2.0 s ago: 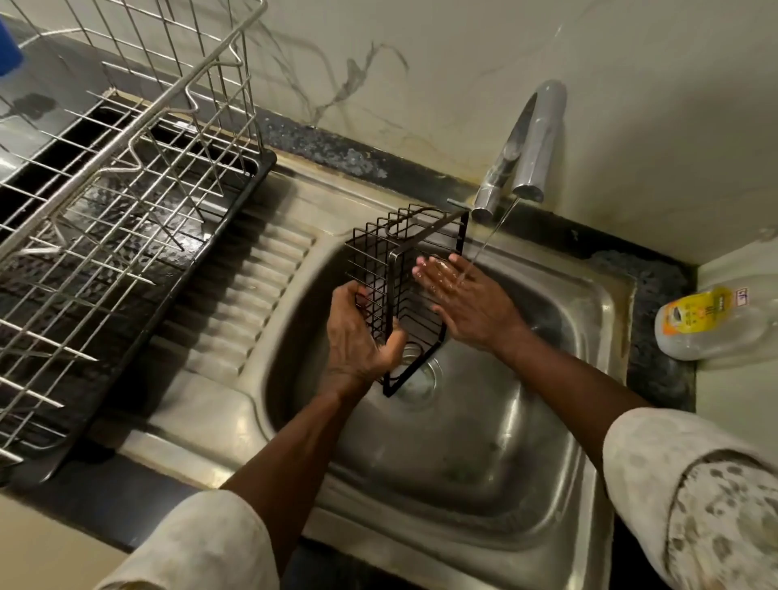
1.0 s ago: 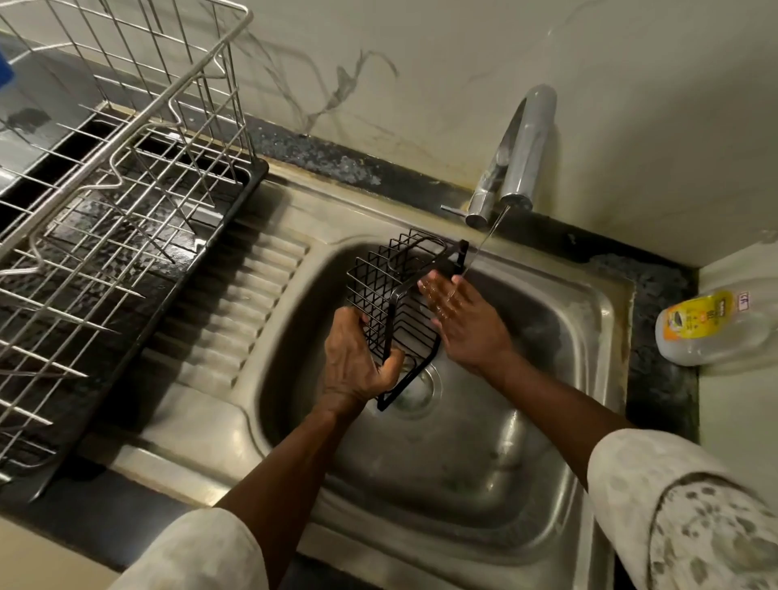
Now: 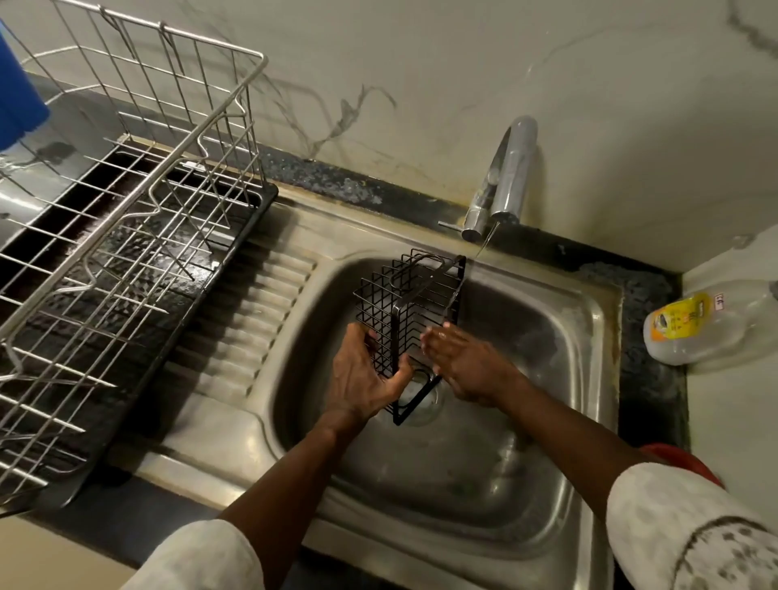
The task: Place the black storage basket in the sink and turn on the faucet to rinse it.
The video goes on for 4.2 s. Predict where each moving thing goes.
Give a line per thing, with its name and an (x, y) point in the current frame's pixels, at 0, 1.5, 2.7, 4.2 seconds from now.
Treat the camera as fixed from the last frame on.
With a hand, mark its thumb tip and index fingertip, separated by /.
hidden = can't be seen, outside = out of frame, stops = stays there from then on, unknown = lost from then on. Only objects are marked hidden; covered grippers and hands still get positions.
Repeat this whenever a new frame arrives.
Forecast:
black wire storage basket: (411, 326) (435, 331) (430, 347) (462, 343)
left hand: (407, 356)/(378, 341) (431, 373)/(405, 318) (438, 371)/(402, 264) (427, 341)/(435, 294)
right hand: (434, 365)/(422, 335) (451, 272)/(472, 253) (405, 288)/(433, 270) (442, 299)/(450, 276)

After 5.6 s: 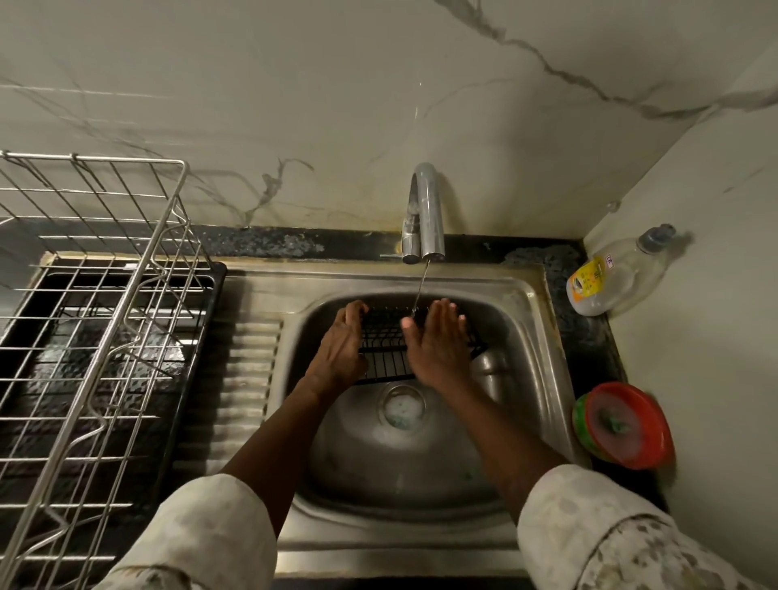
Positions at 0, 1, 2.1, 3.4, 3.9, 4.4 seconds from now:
left hand: (361, 356)/(363, 311) (352, 367)/(352, 321) (360, 363)/(350, 325) (382, 383)/(353, 330) (419, 353)/(402, 294) (416, 319)/(395, 295)
right hand: (408, 320)/(432, 300) (400, 341)/(405, 310) (363, 344)/(367, 314) (406, 367)/(452, 310) (392, 344)/(413, 278) (373, 319)/(387, 280)

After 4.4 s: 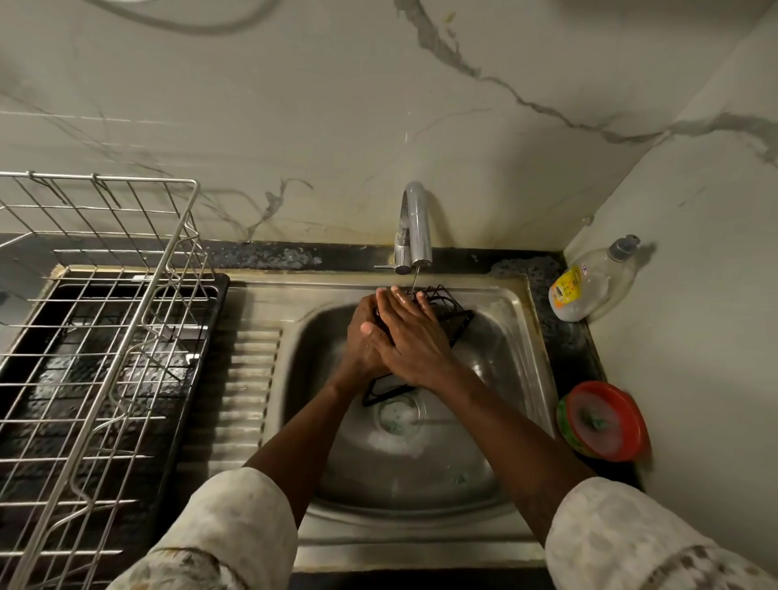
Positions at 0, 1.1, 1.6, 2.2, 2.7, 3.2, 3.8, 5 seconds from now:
black wire storage basket: (411, 341) (404, 351) (401, 350) (404, 359) (403, 361) (421, 365) (406, 359) (394, 363)
left hand: (408, 325)/(388, 303) (399, 348)/(377, 312) (401, 364)/(373, 329) (406, 368)/(373, 329) (398, 374)/(370, 336) (406, 394)/(374, 332) (395, 340)/(384, 328) (365, 374)/(358, 339)
right hand: (368, 324)/(381, 289) (372, 300)/(398, 279) (379, 301)/(426, 282) (383, 298)/(431, 285) (383, 299)/(427, 292) (384, 323)/(414, 303) (357, 313)/(388, 292) (400, 306)/(438, 316)

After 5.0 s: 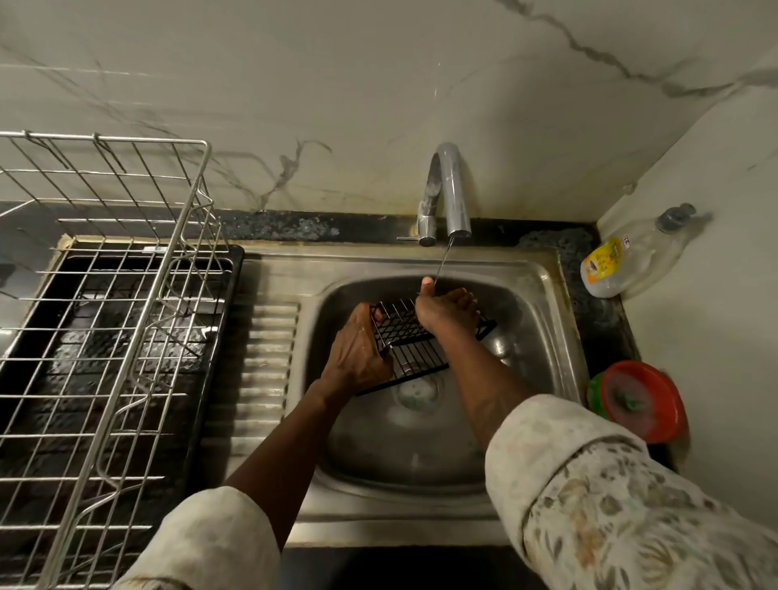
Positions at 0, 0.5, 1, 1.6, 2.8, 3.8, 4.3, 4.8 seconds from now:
black wire storage basket: (418, 341) (403, 336) (404, 338) (406, 337) (412, 341) (413, 339) (423, 330) (421, 336)
left hand: (388, 351)/(380, 315) (375, 354)/(361, 326) (369, 355)/(362, 321) (377, 356)/(365, 321) (378, 358)/(369, 328) (410, 351)/(378, 302) (448, 312)/(426, 286) (434, 333)/(406, 288)
right hand: (425, 280)/(463, 291) (432, 284)/(470, 290) (425, 281)/(463, 290) (427, 283)/(466, 292) (430, 292)/(472, 296) (415, 322)/(462, 305) (407, 279)/(426, 262) (410, 266)/(431, 257)

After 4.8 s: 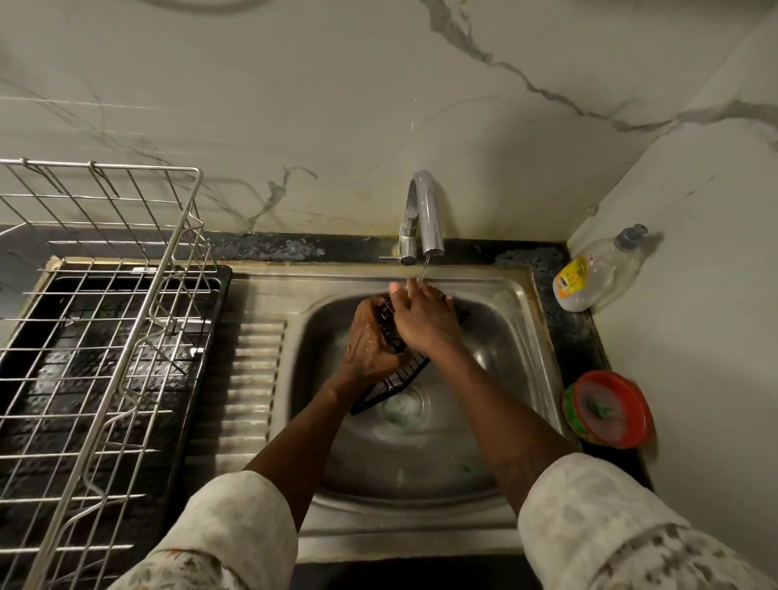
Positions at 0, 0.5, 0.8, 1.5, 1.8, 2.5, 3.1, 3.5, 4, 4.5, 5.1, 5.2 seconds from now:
black wire storage basket: (402, 350) (396, 352) (402, 352) (405, 336) (410, 336) (410, 344) (416, 351) (412, 350) (405, 346) (416, 341) (423, 338) (426, 341)
left hand: (415, 347)/(388, 305) (416, 350)/(388, 309) (403, 351)/(377, 318) (407, 341)/(383, 302) (408, 353)/(375, 303) (404, 359)/(378, 316) (409, 362)/(384, 327) (405, 350)/(381, 322) (395, 329)/(378, 316) (381, 367)/(355, 336) (369, 330)/(381, 328) (364, 328)/(375, 319)
right hand: (391, 283)/(411, 275) (379, 290)/(419, 290) (363, 297)/(400, 297) (383, 289)/(419, 268) (369, 301)/(408, 281) (367, 303)/(405, 281) (353, 314)/(390, 288) (353, 314)/(390, 290) (411, 281)/(426, 309) (398, 300)/(426, 301) (372, 326)/(423, 322) (375, 326)/(421, 332)

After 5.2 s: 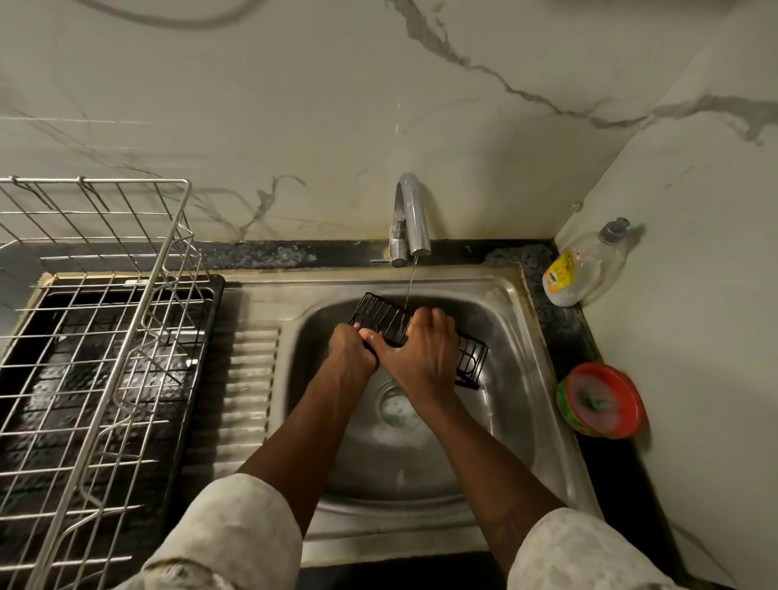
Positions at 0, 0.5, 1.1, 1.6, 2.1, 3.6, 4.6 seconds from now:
black wire storage basket: (419, 341) (404, 352) (397, 357) stops
left hand: (358, 331)/(368, 321) (336, 317)/(346, 345) (331, 331)/(349, 359) (334, 328)/(354, 358) (329, 340)/(336, 363) (321, 338)/(333, 361) (329, 332)/(342, 362)
right hand: (367, 328)/(414, 332) (364, 316)/(392, 308) (389, 315)/(411, 313) (424, 307)/(441, 321) (411, 315)/(433, 314) (357, 331)/(369, 308) (405, 310)/(432, 320)

